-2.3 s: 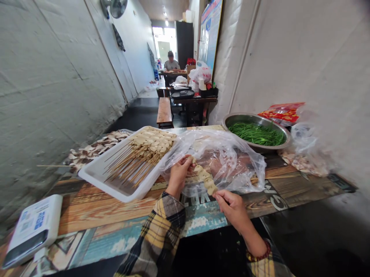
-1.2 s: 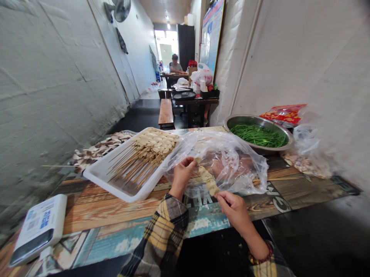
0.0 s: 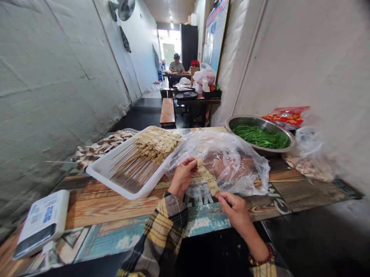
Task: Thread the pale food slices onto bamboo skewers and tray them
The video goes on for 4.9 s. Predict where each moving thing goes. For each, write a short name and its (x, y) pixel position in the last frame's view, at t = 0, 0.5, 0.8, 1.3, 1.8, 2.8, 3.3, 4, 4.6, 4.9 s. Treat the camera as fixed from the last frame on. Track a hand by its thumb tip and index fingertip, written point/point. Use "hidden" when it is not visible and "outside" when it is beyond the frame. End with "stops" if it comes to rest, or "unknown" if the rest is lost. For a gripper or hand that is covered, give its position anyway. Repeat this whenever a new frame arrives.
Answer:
bamboo skewer with pale slices: (210, 182) (209, 182) (210, 181) (211, 181) (212, 181) (213, 180) (209, 177) (207, 181) (203, 179) (207, 176)
left hand: (199, 161)/(196, 162) (199, 163)/(196, 164) (200, 164)/(197, 164) (200, 164)/(199, 164) (202, 164)/(200, 165) (203, 160)/(209, 163) (205, 162)/(207, 164) (204, 165)/(205, 167) (200, 163)/(201, 166) (200, 163)/(202, 165)

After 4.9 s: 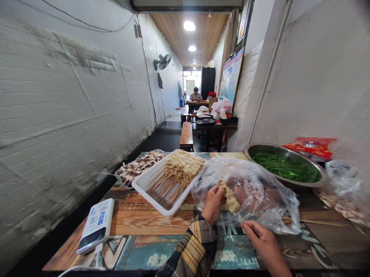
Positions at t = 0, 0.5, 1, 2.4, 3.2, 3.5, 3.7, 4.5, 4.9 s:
bamboo skewer with pale slices: (232, 202) (231, 203) (235, 210) (207, 175) (197, 167) (197, 167) hidden hidden hidden
bunch of finished pale skewers: (186, 172) (186, 172) (187, 168) (188, 167) (188, 162) (189, 163) (190, 165) (183, 170) (183, 168)
left hand: (225, 187)/(226, 189) (226, 202)/(225, 201) (190, 176)/(188, 175) (181, 170)/(181, 174) (181, 169)/(181, 173) (182, 170)/(182, 174) (184, 172)/(183, 177) (176, 180)/(178, 181) (175, 181)/(179, 181)
right hand: (243, 225)/(242, 231) (243, 225)/(242, 233) (253, 237)/(252, 246) (206, 187)/(208, 193) (190, 180)/(190, 184) (185, 178)/(187, 182) unknown

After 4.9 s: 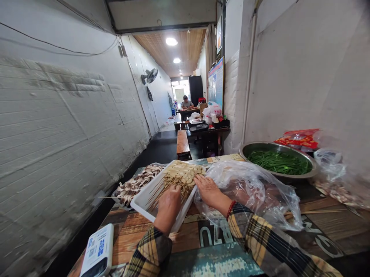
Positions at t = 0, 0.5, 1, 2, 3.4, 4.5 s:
left hand: (176, 194)/(179, 193) (173, 194)/(177, 191) (174, 193)/(177, 193) (175, 183)/(175, 185) (174, 183)/(175, 186) (176, 220)/(177, 209)
right hand: (201, 188)/(194, 180) (211, 180)/(205, 171) (209, 180)/(202, 173) (204, 179)/(195, 170) (203, 181)/(193, 172) (220, 192)/(212, 183)

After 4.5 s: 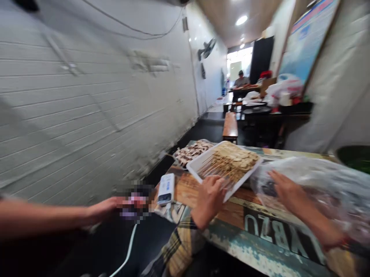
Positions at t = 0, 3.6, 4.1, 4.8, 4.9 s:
bunch of finished pale skewers: (237, 162) (237, 162) (236, 163) (231, 172) (232, 172)
white plastic tray: (225, 168) (225, 168) (222, 170) (223, 189) (223, 189)
left hand: (224, 191)/(226, 183) (198, 175)/(190, 166) (197, 173)/(190, 162) (193, 199)/(185, 189) (192, 197)/(185, 188)
right hand: (276, 186)/(266, 173) (274, 240)/(262, 230) (267, 232)/(259, 220) (265, 190)/(263, 174) (261, 185)/(261, 169)

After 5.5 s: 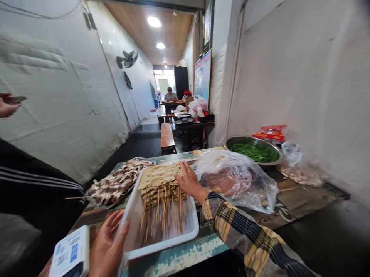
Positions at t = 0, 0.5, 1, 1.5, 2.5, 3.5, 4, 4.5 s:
bunch of finished pale skewers: (165, 182) (165, 182) (165, 182) (165, 182) (168, 182) (183, 170) stops
white plastic tray: (161, 206) (163, 205) (163, 205) (163, 205) (161, 208) (185, 190) (182, 190) (183, 188)
large clear plastic bag: (232, 178) (224, 175) (232, 186) (217, 162) (225, 182) stops
metal tray of mushroom skewers: (119, 182) (119, 182) (119, 182) (119, 182) (119, 182) (119, 182) (121, 183) (127, 181)
left hand: (127, 218)/(119, 210) (132, 219)/(122, 209) (127, 204)/(117, 194) (193, 163)/(185, 143) (138, 202)/(134, 193) (122, 202)/(118, 203) (110, 204)/(105, 205) (123, 198)/(122, 199)
right hand: (176, 175)/(179, 162) (237, 163)/(235, 157) (241, 156)/(237, 155) (223, 145)/(216, 138) (189, 187)/(186, 181) (198, 190)/(196, 181) (197, 188)/(196, 180) (197, 186)/(195, 181)

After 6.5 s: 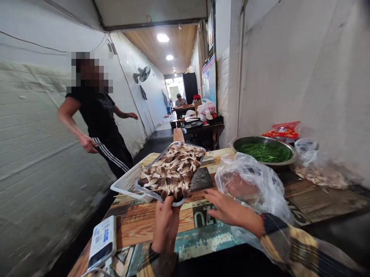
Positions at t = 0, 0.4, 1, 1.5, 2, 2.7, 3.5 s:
large clear plastic bag: (251, 187) (282, 207) (276, 204) (195, 155) (203, 166) (192, 161) (189, 153)
metal tray of mushroom skewers: (172, 171) (210, 177) (207, 176) (190, 203) (191, 202) (202, 199) (223, 181)
left hand: (174, 192)/(173, 193) (212, 195)/(209, 192) (207, 193)/(206, 190) (194, 219)/(191, 215) (196, 220)/(193, 215) (210, 216)/(207, 212) (228, 205)/(227, 205)
right hand: (208, 211)/(200, 198) (276, 198)/(275, 179) (273, 194)/(264, 178) (201, 145)/(202, 140) (204, 145)/(202, 140) (211, 166)/(208, 158) (264, 212)/(256, 209)

